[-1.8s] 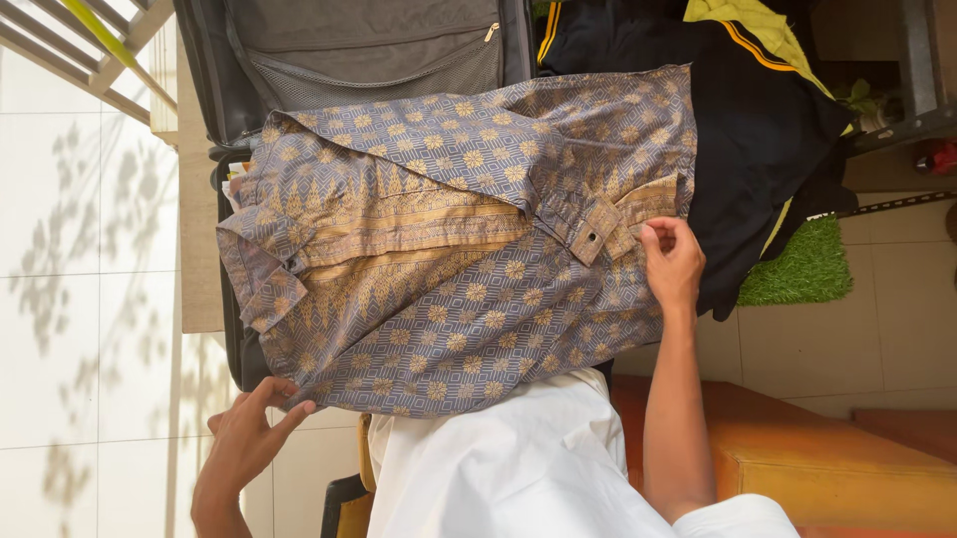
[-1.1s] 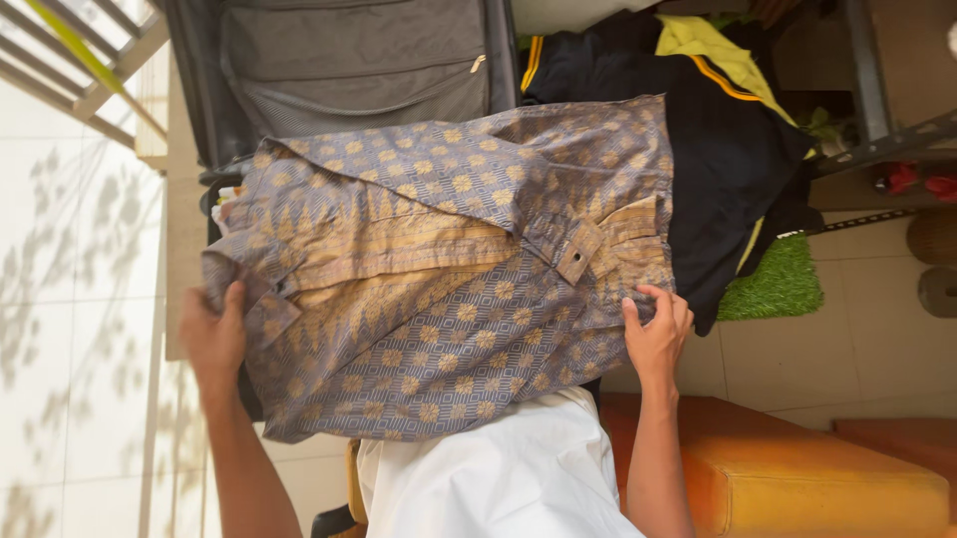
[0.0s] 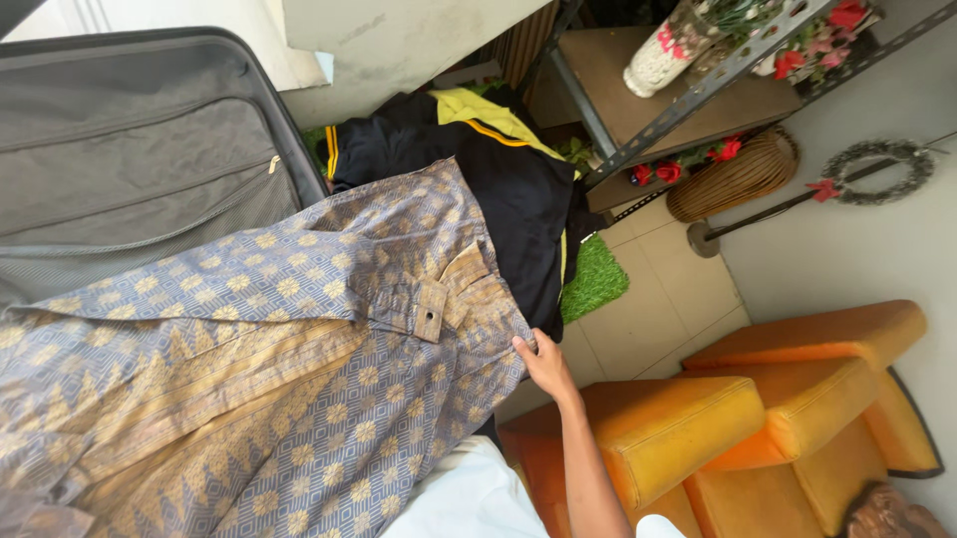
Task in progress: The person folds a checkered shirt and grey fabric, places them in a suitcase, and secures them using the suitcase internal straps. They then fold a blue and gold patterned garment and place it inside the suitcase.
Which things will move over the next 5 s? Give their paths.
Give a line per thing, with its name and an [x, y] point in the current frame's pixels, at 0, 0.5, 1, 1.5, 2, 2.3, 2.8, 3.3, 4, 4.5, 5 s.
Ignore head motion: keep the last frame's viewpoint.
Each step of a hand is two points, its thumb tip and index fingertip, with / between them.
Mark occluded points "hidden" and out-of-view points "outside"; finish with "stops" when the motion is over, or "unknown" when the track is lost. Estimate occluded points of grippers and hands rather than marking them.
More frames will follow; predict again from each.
blue and gold patterned shirt: [262, 374] [266, 375] [264, 372] [282, 357] [291, 357] [297, 352] [294, 353] [318, 346] [318, 365] [310, 390] [301, 365]
right hand: [517, 338]/[525, 342] [530, 333]/[537, 343] [526, 297]/[537, 287] [391, 311]/[400, 277] [392, 319]/[401, 286] [395, 317]/[404, 286] [397, 322]/[406, 289] [399, 327]/[408, 291] [424, 242]/[433, 198] [432, 242]/[413, 194] [434, 214]/[441, 203]

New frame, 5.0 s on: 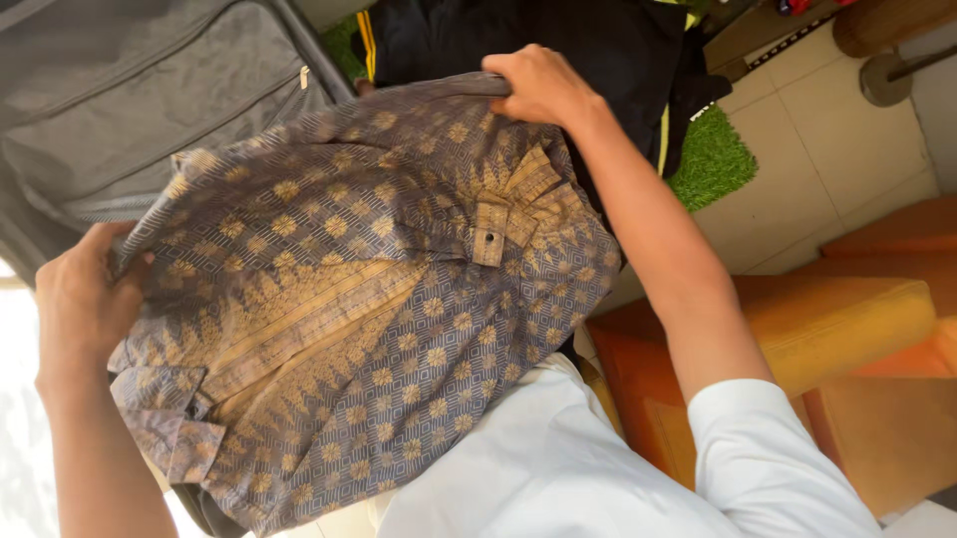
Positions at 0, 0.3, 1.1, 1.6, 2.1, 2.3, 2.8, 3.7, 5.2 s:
blue and gold patterned shirt: [366, 284] [361, 300] [349, 369] [368, 386] [352, 411] [361, 412] [361, 392] [347, 392] [325, 311]
left hand: [146, 259]/[131, 238] [118, 315]/[131, 256] [156, 534]/[165, 473] [278, 522]/[236, 465] [100, 470]/[76, 481] [104, 466]/[88, 466] [58, 444]/[53, 449] [18, 437]/[24, 448] [192, 362]/[139, 334]
right hand: [494, 99]/[501, 83] [531, 99]/[543, 83] [666, 276]/[660, 261] [617, 303]/[605, 282] [551, 237]/[571, 204] [553, 239]/[569, 232] [558, 193]/[575, 198] [561, 202]/[564, 199] [457, 233]/[445, 199]

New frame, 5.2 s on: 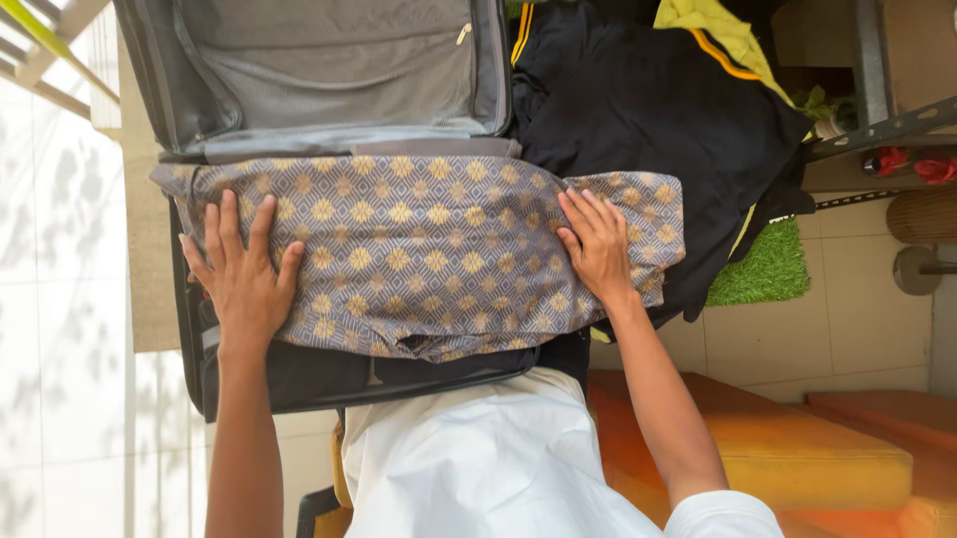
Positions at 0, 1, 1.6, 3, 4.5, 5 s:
blue and gold patterned shirt: [426, 251] [426, 252] [452, 251] [449, 234] [460, 206] [467, 266]
left hand: [303, 246]/[269, 203] [350, 341]/[333, 306] [284, 225]/[279, 213] [251, 217]/[252, 191] [276, 303]/[236, 313] [233, 414]/[196, 398]
right hand: [559, 233]/[562, 199] [588, 293]/[583, 276] [707, 131]/[702, 119] [669, 136]/[677, 137] [684, 266]/[689, 253] [713, 334]/[712, 317]

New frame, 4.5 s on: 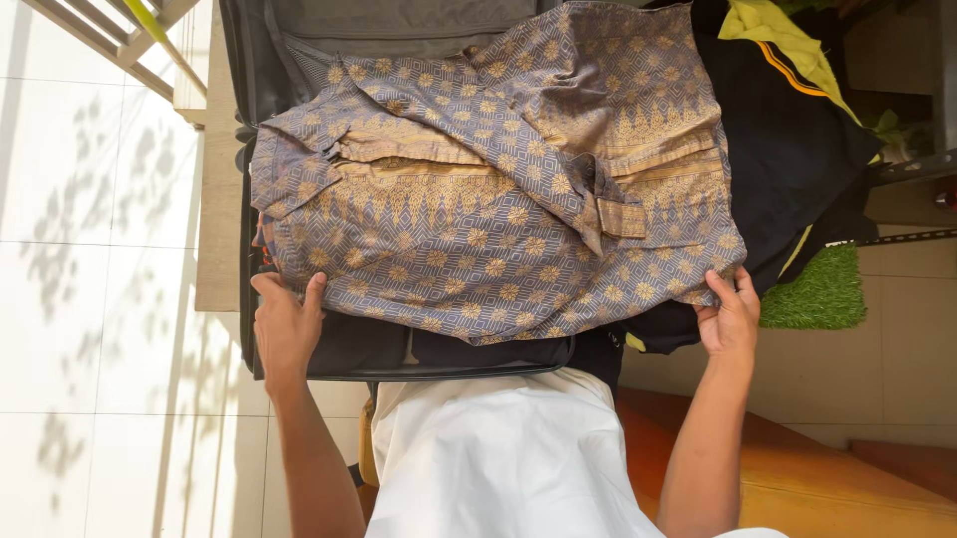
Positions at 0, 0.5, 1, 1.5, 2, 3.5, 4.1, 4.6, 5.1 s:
blue and gold patterned shirt: [493, 194] [496, 253] [477, 239] [477, 227] [482, 224] [474, 212] [474, 210] [487, 218] [481, 221]
left hand: [314, 274]/[277, 281] [267, 373]/[235, 356] [323, 226]/[298, 209] [468, 158]/[460, 124] [470, 153]/[461, 141] [360, 48]/[341, 57] [421, 99]/[407, 74] [492, 275]/[490, 222] [610, 299]/[624, 258]
right hand: [716, 270]/[722, 257] [742, 341]/[742, 325] [576, 312]/[604, 259] [665, 242]/[665, 238] [580, 270]/[602, 243] [619, 243]/[623, 245] [633, 234]/[640, 238] [644, 254]/[657, 246] [658, 245]/[668, 248]

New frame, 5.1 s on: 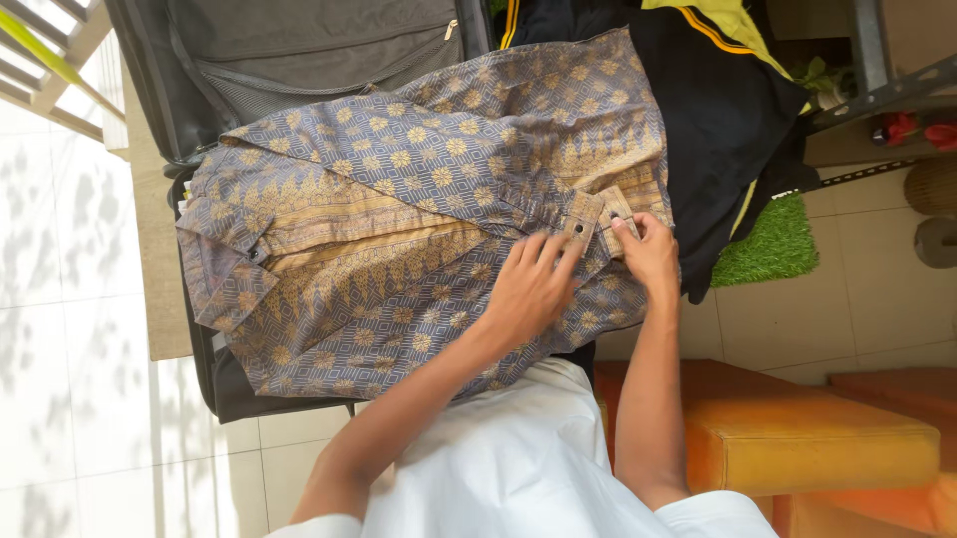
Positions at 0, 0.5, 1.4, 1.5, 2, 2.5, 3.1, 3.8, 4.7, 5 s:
left hand: [569, 281]/[576, 239] [600, 183]/[600, 157] [601, 300]/[604, 254] [598, 284]/[598, 237] [595, 267]/[580, 210] [546, 196]/[547, 186] [559, 223]/[554, 169] [393, 195]/[394, 187] [273, 146]/[226, 129] [302, 117]/[281, 111]
right hand: [615, 220]/[626, 222] [614, 211]/[616, 215] [614, 202]/[625, 203] [621, 200]/[632, 200] [596, 203]/[612, 200] [542, 235]/[547, 211] [554, 218]/[569, 201] [535, 239]/[539, 205] [538, 240]/[548, 216] [597, 122]/[599, 107]

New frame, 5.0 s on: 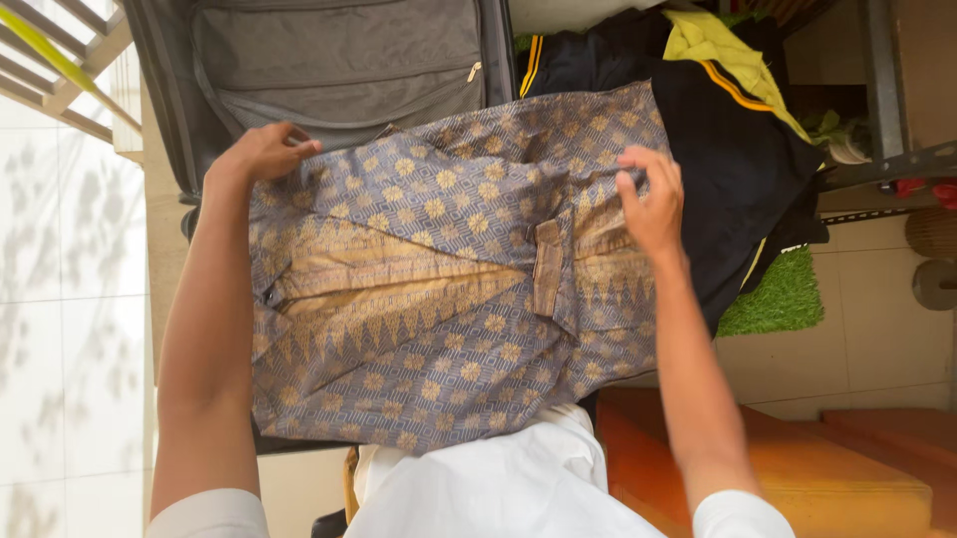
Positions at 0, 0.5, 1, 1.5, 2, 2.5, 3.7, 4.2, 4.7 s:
blue and gold patterned shirt: [456, 272] [453, 287] [450, 276] [451, 305] [443, 362] [435, 359] stops
left hand: [323, 149]/[301, 139] [312, 184]/[312, 164] [242, 197]/[232, 179] [229, 318]/[220, 301] [269, 471]/[260, 449] [180, 342]/[167, 345] [287, 280]/[265, 281] [279, 280]/[258, 282] [324, 316]/[292, 280]
right hand: [618, 179]/[621, 164] [619, 135]/[619, 119] [729, 184]/[731, 173] [742, 294]/[744, 284] [697, 420]/[700, 407] [677, 292]/[689, 287] [556, 302]/[556, 268] [544, 292]/[563, 252] [532, 295]/[544, 257]

